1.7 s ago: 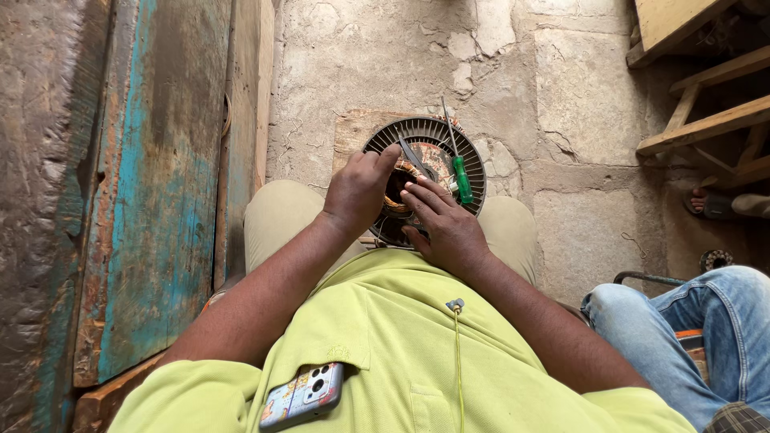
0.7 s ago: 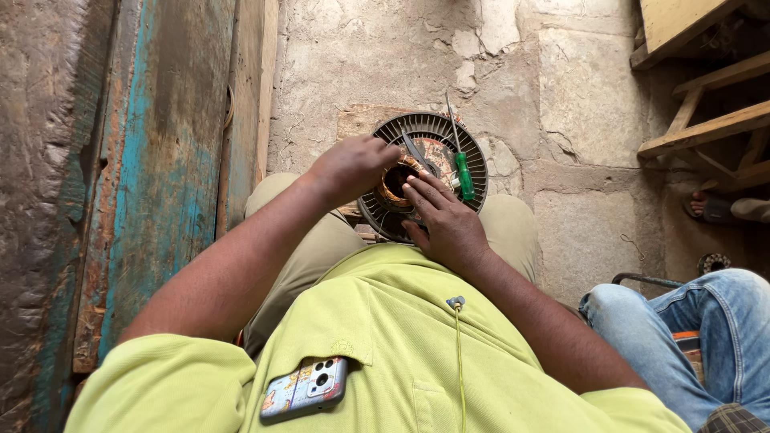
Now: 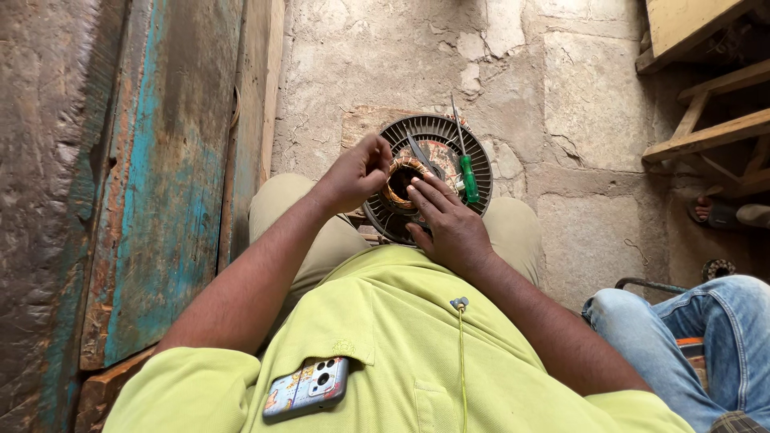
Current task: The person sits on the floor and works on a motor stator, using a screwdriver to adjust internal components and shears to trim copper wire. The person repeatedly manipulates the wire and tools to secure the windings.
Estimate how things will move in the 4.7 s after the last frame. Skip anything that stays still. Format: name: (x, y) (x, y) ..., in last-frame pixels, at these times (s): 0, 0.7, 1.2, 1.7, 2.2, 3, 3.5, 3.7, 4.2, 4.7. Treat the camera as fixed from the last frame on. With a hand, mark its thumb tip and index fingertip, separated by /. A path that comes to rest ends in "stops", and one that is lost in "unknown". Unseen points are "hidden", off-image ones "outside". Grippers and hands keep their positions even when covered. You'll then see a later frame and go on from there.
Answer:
white binding string: hidden hidden (348, 163) (359, 172) (396, 164) (388, 145) (383, 132) (385, 134) (380, 125) (378, 122)
left hand: (381, 174)/(386, 160) (302, 100)/(214, 39) (339, 169)/(319, 119) (368, 181)/(360, 143) (389, 175)/(395, 134) (268, 21)/outside (371, 169)/(365, 146) (382, 169)/(378, 149) (403, 157)/(410, 137) (392, 156)/(395, 150)
right hand: (409, 226)/(411, 185) (400, 180)/(408, 174) (397, 170)/(408, 172) (408, 169)/(422, 174) (401, 164)/(403, 168) (407, 179)/(410, 162) (396, 166)/(402, 159) (417, 149)/(422, 147) (424, 175)/(431, 161) (396, 220)/(408, 183)

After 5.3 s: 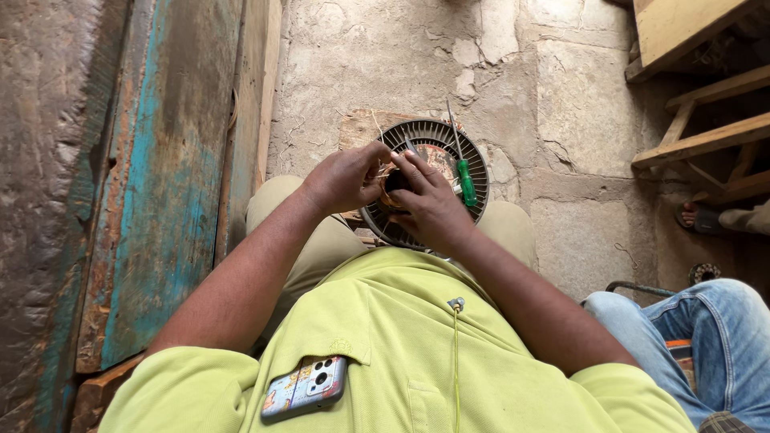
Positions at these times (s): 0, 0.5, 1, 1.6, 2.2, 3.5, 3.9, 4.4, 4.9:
copper-wound motor stator: (399, 185) (409, 180) (407, 179) (403, 178) (408, 177) (395, 176) (409, 173) stops
white binding string: (380, 130) (382, 182) (366, 188) (372, 192) (389, 194) hidden hidden hidden hidden
left hand: (374, 183)/(382, 160) (377, 157)/(378, 130) (274, 109)/(220, 69) (366, 199)/(358, 170) (391, 211)/(384, 179) (362, 159)/(371, 135) (385, 183)/(394, 155) (383, 182)/(393, 166) (388, 187)/(397, 175)
right hand: (393, 221)/(392, 196) (403, 215)/(411, 189) (397, 191)/(403, 188) (395, 196)/(403, 190) (397, 193)/(405, 190) (394, 210)/(391, 190) (423, 202)/(413, 181) (418, 202)/(416, 185) (412, 209)/(417, 192)

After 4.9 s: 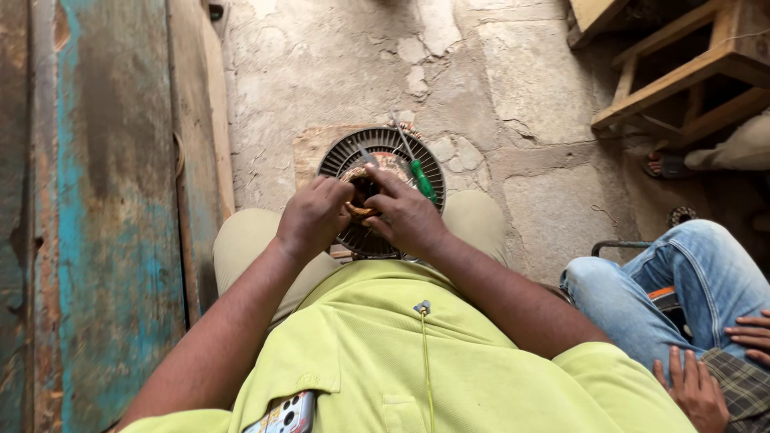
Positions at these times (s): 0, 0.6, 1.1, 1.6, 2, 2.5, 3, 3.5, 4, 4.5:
large metal shears: (367, 158) (367, 158) (367, 158) (403, 202) (422, 216) (420, 241) (410, 239) (408, 239) (419, 245) (403, 237)
left hand: (340, 207)/(345, 194) (346, 217)/(350, 197) (339, 205)/(339, 190) (339, 202)/(334, 187) (344, 211)/(334, 171) (349, 221)/(331, 172) (346, 216)/(333, 191) (338, 204)/(337, 198) (331, 213)/(324, 189) (332, 222)/(328, 225)
right hand: (370, 224)/(371, 206) (372, 223)/(376, 207) (369, 224)/(372, 202) (407, 248)/(411, 224) (433, 247)/(438, 218) (451, 279)/(429, 247) (430, 279)/(416, 247) (428, 275)/(414, 245) (456, 301)/(434, 256) (416, 270)/(402, 235)

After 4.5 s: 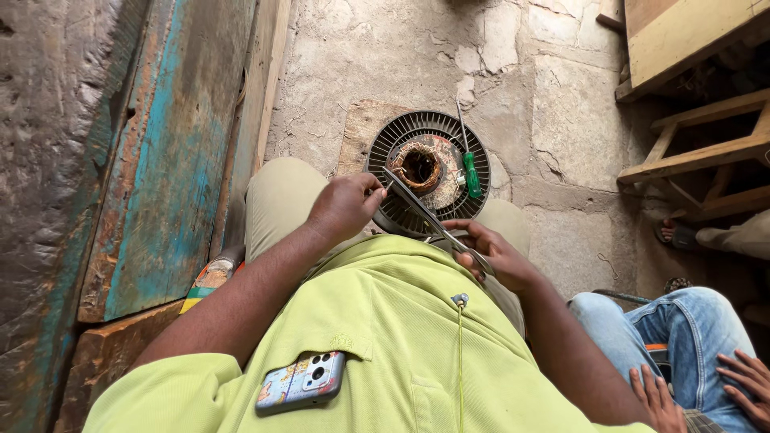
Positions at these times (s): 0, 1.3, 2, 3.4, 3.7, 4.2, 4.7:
copper-wound motor stator: (417, 167) (426, 160) (430, 160) (436, 159) (436, 175) stops
large metal shears: (439, 227) (497, 227) (487, 231) (490, 239) (498, 243) (491, 253) (488, 247)
left hand: (384, 192)/(377, 194) (415, 154)/(430, 153) (410, 153)/(418, 149) (435, 206)/(434, 106) (430, 207)/(447, 130) (431, 205)/(449, 148) (427, 207)/(450, 147)
right hand: (457, 258)/(443, 224) (516, 274)/(504, 239) (497, 271)/(495, 236) (520, 286)/(502, 246) (529, 292)/(510, 252) (529, 295)/(503, 260) (526, 284)/(498, 251)

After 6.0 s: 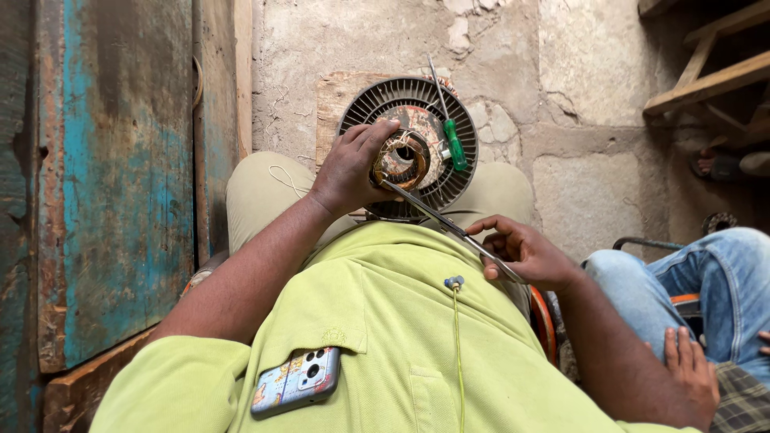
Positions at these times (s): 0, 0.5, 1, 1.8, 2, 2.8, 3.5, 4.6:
large metal shears: (455, 230) (452, 219) (451, 218) (458, 221) (456, 220) (449, 221) (452, 213) (449, 222)
left hand: (399, 198)/(396, 121) (402, 198)/(393, 119) (403, 194)/(390, 118) (377, 177)/(370, 145) (379, 179)/(375, 146) (382, 177)/(371, 155) stops
right hand: (482, 273)/(468, 234) (484, 266)/(468, 228) (465, 279)/(467, 220) (483, 282)/(476, 221) (478, 282)/(475, 218) (463, 277)/(463, 223) (478, 256)/(467, 217) (489, 247)/(469, 231)

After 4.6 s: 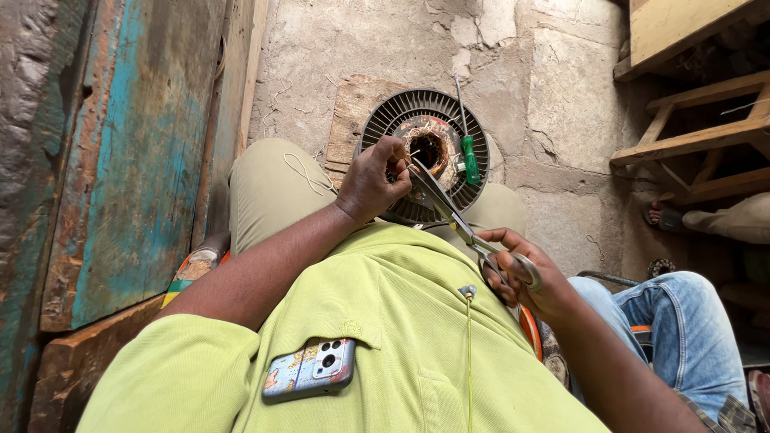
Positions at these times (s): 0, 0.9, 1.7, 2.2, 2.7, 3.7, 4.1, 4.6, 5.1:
large metal shears: (462, 227) (451, 224) (444, 218) (481, 207) (473, 205) stops
left hand: (402, 170)/(397, 154) (400, 172)/(393, 154) (401, 174)/(391, 157) (394, 166)/(388, 148) (393, 150)/(397, 125) (396, 153)/(396, 127) (396, 151)/(391, 128) (388, 154)/(386, 135) (394, 150)/(383, 130)
right hand: (502, 255)/(478, 239) (468, 270)/(463, 234) (465, 262)/(457, 228) (487, 252)/(487, 221) (480, 249)/(479, 217) (478, 251)/(477, 216) stops

